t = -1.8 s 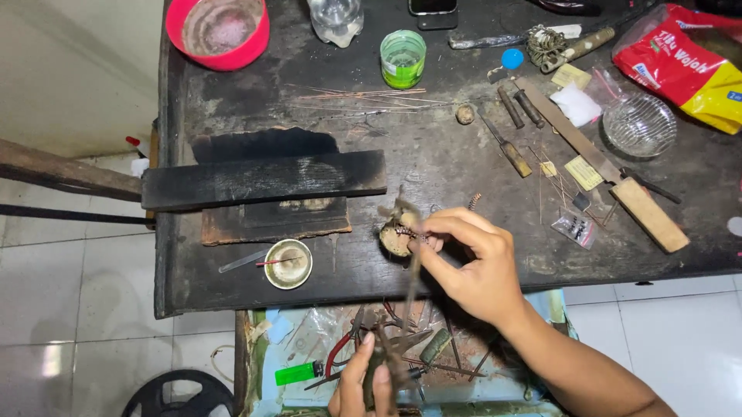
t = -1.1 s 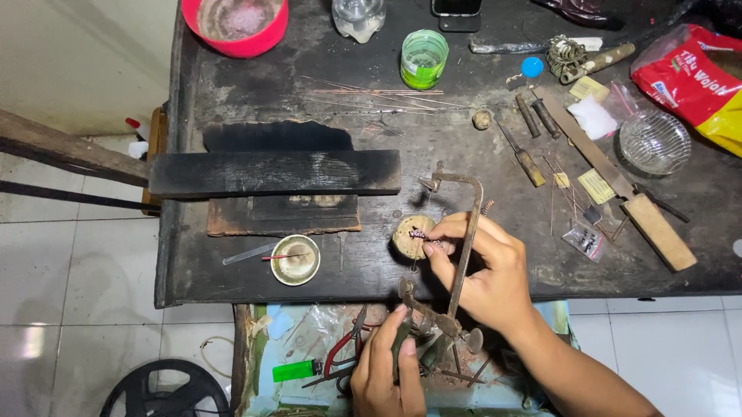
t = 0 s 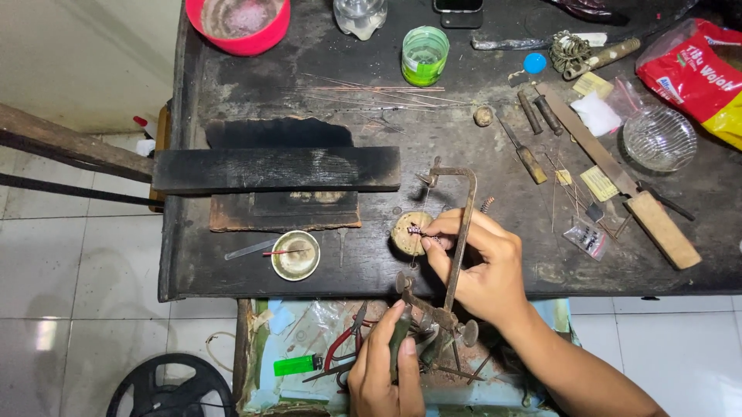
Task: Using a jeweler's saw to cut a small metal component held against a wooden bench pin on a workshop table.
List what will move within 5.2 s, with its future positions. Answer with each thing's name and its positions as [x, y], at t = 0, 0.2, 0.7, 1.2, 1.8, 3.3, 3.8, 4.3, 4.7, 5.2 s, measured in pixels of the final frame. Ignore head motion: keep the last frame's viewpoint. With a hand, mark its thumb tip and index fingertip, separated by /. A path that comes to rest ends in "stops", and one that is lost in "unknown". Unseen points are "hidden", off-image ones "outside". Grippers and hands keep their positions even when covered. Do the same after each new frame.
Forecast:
jeweler's saw: [457, 266] [457, 264] [454, 266] [458, 269] [458, 292] [463, 282] [464, 281] [462, 279] [463, 290] [457, 289]
left hand: [403, 339]/[401, 303] [404, 338]/[402, 301] [402, 340]/[400, 303] [405, 340]/[405, 308] [398, 365]/[397, 331] [407, 338]/[406, 311] [405, 341]/[407, 312] [404, 347]/[405, 318] [403, 354]/[404, 324] [403, 357]/[402, 328]

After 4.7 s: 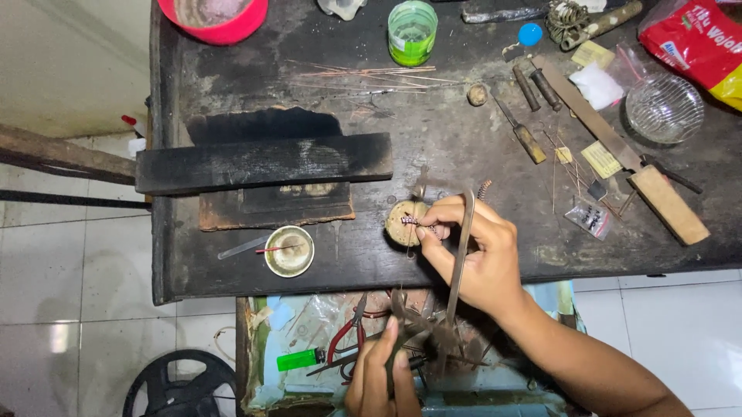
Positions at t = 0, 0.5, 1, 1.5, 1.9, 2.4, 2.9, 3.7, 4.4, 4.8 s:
jeweler's saw: [456, 283] [450, 282] [382, 277] [385, 265] [384, 265] [355, 269] [355, 258] [353, 260] stops
left hand: [396, 351]/[397, 320] [396, 354]/[395, 324] [388, 354]/[395, 329] [393, 341]/[399, 317] [394, 335]/[393, 309] [390, 350]/[397, 321] [386, 338]/[400, 314] [385, 341]/[402, 319] stops

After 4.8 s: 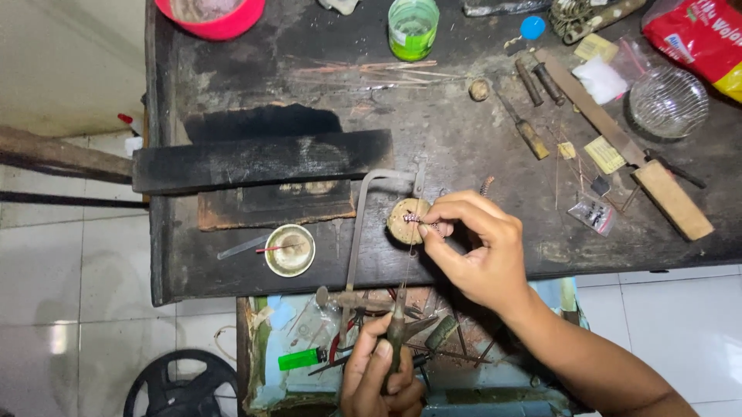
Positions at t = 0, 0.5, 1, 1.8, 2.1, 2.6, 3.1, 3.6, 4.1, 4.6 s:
jeweler's saw: [352, 261] [351, 263] [350, 269] [332, 274] [344, 267] stops
curved patterned metal strip: [422, 221] [423, 222] [424, 223] [452, 222] [473, 258] [471, 269] [469, 273] [467, 273] [471, 274] [475, 271]
left hand: [388, 341]/[403, 319] [385, 341]/[399, 318] [385, 350]/[395, 324] [373, 342]/[370, 324] [380, 335]/[376, 314] stops
right hand: [428, 225]/[427, 224] [427, 225]/[426, 222] [429, 225]/[426, 222] [456, 224]/[470, 221] [472, 264]/[495, 253] [471, 279]/[506, 275] [477, 282]/[506, 287] [469, 282]/[504, 284] [471, 280]/[500, 273] [472, 275]/[495, 267]

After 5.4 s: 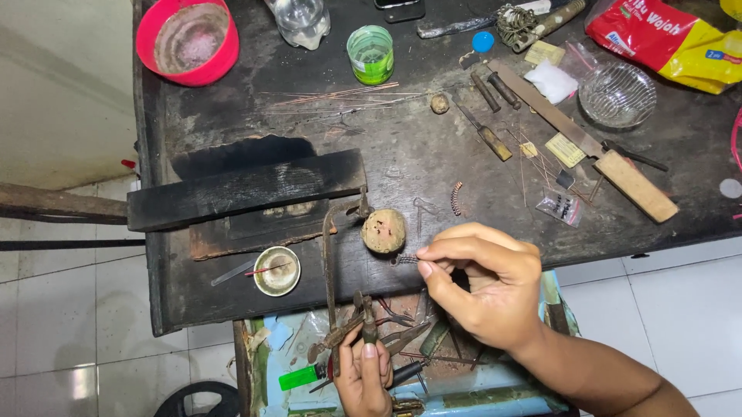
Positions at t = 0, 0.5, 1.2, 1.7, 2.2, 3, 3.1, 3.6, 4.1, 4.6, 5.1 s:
jeweler's saw: [329, 285] [330, 285] [333, 283] [413, 301] [430, 277] [424, 269] [423, 267] [420, 266] [421, 266] [419, 268] [419, 261]
curved patterned metal strip: [412, 259] [411, 258] [405, 245] [402, 229] [392, 230] [381, 237] stops
left hand: [369, 345]/[367, 325] [370, 346]/[369, 326] [369, 346]/[367, 326] [376, 371]/[366, 346] [373, 346]/[366, 321] [371, 344]/[366, 314] [371, 343]/[366, 313] [371, 343]/[364, 314] [373, 344]/[366, 314] [377, 350]/[371, 316] [380, 352]/[374, 313]
right hand: [421, 261]/[422, 259] [419, 260]/[417, 257] [406, 247]/[407, 241] [414, 224]/[409, 220] [396, 232]/[399, 225] [386, 244]/[384, 237] stops

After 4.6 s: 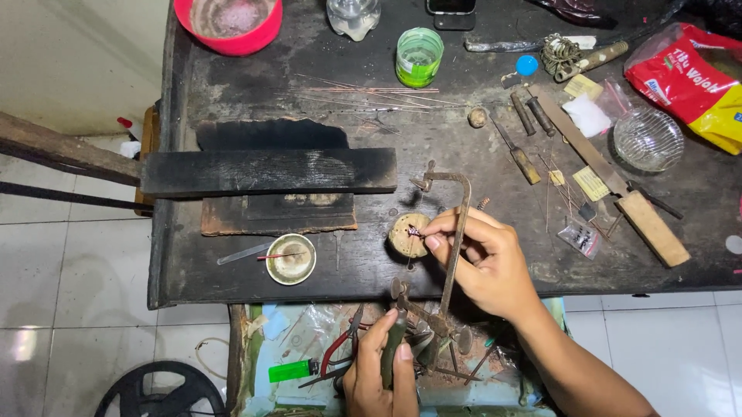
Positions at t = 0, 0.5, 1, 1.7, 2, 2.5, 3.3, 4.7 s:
jeweler's saw: [452, 271] [455, 264] [451, 261] [457, 262] [459, 262] [458, 289] [461, 288] [466, 287]
left hand: [400, 348]/[396, 312] [405, 350]/[402, 310] [405, 347]/[402, 306] [403, 345]/[399, 304] [403, 341]/[397, 303] [395, 371]/[396, 334] [402, 360]/[401, 327] [404, 361]/[401, 327]

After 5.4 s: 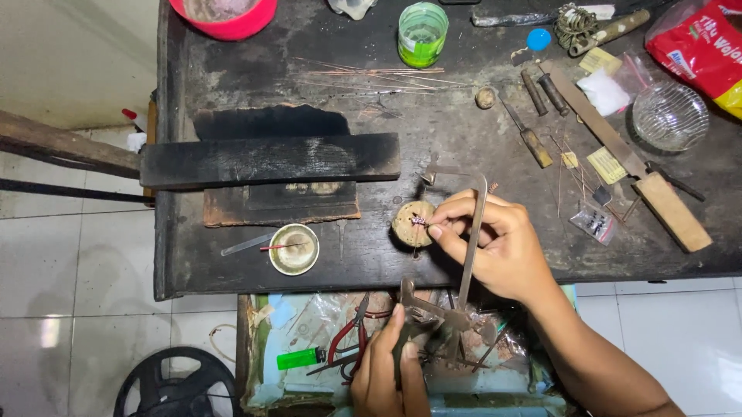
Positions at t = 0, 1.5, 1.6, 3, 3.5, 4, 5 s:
jeweler's saw: [468, 266] [462, 281] [461, 283] [395, 267] [360, 262] stops
left hand: [403, 345]/[400, 311] [401, 361]/[398, 325] [403, 366]/[397, 331] [393, 359]/[395, 323] [392, 357]/[399, 323] [393, 348]/[407, 318] [390, 354]/[407, 325]

